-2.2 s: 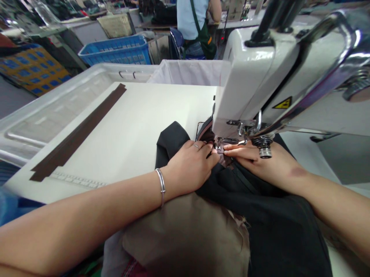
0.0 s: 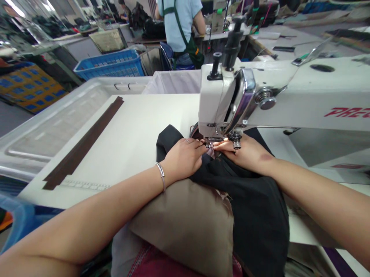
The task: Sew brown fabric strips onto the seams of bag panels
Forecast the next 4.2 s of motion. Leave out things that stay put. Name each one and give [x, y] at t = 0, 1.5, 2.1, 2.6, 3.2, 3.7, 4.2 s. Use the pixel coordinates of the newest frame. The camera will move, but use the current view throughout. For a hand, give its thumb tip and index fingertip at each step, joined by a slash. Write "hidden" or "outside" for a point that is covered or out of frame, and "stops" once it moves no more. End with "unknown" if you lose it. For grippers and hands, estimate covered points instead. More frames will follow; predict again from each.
black bag panel with brown lining: [225, 185] [210, 159] [209, 153] [217, 156] [233, 164] [234, 180] [232, 176]
left hand: [202, 157]/[207, 152] [204, 171]/[208, 163] [203, 166]/[208, 159] [197, 172]/[211, 160] [238, 238]/[243, 208] [216, 265]/[232, 276] [153, 167]/[150, 174]
right hand: [223, 147]/[214, 149] [217, 173]/[212, 162] [213, 165]/[211, 157] [228, 221]/[235, 202] [257, 177]/[274, 169] [275, 190]/[266, 168] [219, 187]/[212, 163]

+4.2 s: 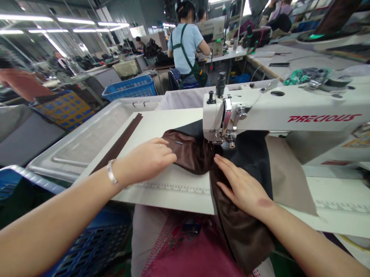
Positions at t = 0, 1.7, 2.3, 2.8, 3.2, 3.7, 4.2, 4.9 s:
black bag panel with brown lining: [231, 169] [234, 172] [232, 163] [229, 154] [229, 152] [229, 157] [225, 161] [222, 164]
brown seam binding strip: hidden [202, 154] [205, 182] [205, 169] [203, 163] [196, 149] [214, 171] [211, 177]
left hand: [172, 162]/[169, 168] [199, 157]/[201, 160] [203, 189]/[214, 173] [206, 175]/[212, 163] [202, 170]/[212, 160] [200, 158]/[209, 156] [217, 186]/[210, 181] [208, 214]/[216, 204]
right hand: [222, 181]/[216, 160] [225, 194]/[219, 174] [225, 193]/[218, 174] [223, 178]/[217, 163] [226, 177]/[219, 160] [262, 197]/[233, 184] [241, 212]/[219, 192] [238, 219]/[221, 205]

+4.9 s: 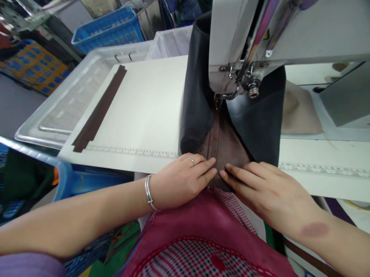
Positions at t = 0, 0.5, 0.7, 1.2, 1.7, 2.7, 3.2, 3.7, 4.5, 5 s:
black bag panel with brown lining: [228, 127] [227, 125] [228, 125] [223, 124] [217, 114] [202, 81] [201, 82] [200, 80] [198, 70] [198, 58]
brown seam binding strip: [213, 142] [213, 141] [213, 141] [212, 147] [214, 132] [216, 119] [216, 119] [217, 118] [216, 119] hidden
left hand: [208, 181]/[217, 172] [212, 176]/[217, 170] [211, 181]/[218, 172] [210, 178]/[218, 171] [210, 160]/[218, 152] [213, 129]/[216, 129] [213, 133]/[218, 131] [214, 135]/[219, 132] [212, 127]/[216, 126] [212, 117]/[216, 117]
right hand: [241, 186]/[224, 172] [235, 190]/[223, 176] [231, 187]/[221, 174] [231, 181]/[217, 168] [228, 160]/[217, 149] [231, 137]/[223, 136] [231, 136]/[223, 135] [231, 138]/[223, 135] [225, 134]/[220, 127] [224, 127]/[220, 114]

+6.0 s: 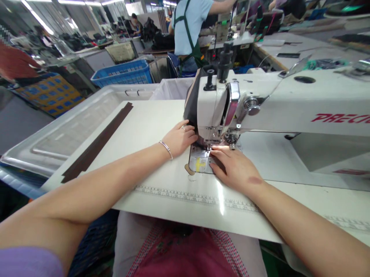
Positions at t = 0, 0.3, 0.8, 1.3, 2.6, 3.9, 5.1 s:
black bag panel with brown lining: [193, 108] [175, 116] [160, 129] [158, 140] [148, 139] [158, 137] [158, 142]
short brown fabric tab: hidden hidden hidden hidden outside [207, 152] [207, 154]
left hand: [195, 142]/[198, 142] [198, 163]/[194, 160] [192, 181]/[186, 171] [203, 183]/[208, 156] [202, 171]/[209, 158] [204, 153]/[205, 154] [205, 152]/[206, 153]
right hand: [214, 165]/[211, 154] [212, 167]/[205, 156] [213, 170]/[204, 159] [216, 174]/[208, 173] outside [216, 166]/[210, 163] [216, 164]/[211, 156]

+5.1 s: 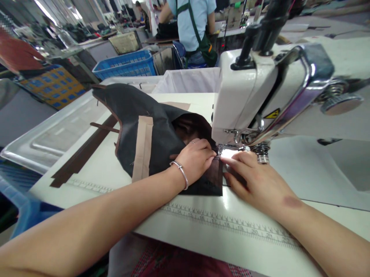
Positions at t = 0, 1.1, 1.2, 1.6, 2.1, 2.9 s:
black bag panel with brown lining: [159, 142] [159, 138] [159, 138] [161, 137] [163, 144] [112, 204]
short brown fabric tab: [216, 158] [216, 154] [216, 154] [215, 152] [193, 146] hidden
left hand: [214, 157]/[216, 157] [214, 152]/[216, 153] [213, 152]/[216, 152] [213, 152]/[216, 153] [145, 115]/[155, 106] outside
right hand: [229, 173]/[223, 161] [230, 172]/[223, 160] [230, 172]/[223, 160] [229, 172]/[221, 160] [229, 171]/[222, 160] [117, 193]/[124, 175]

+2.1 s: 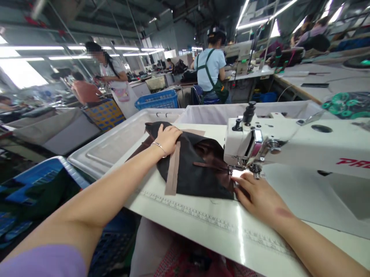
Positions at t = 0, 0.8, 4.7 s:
black bag panel with brown lining: [188, 162] [170, 190] [192, 238]
left hand: [177, 140]/[184, 135] [130, 219]/[130, 236] outside
right hand: [239, 189]/[233, 179] [171, 185]/[168, 178] unknown

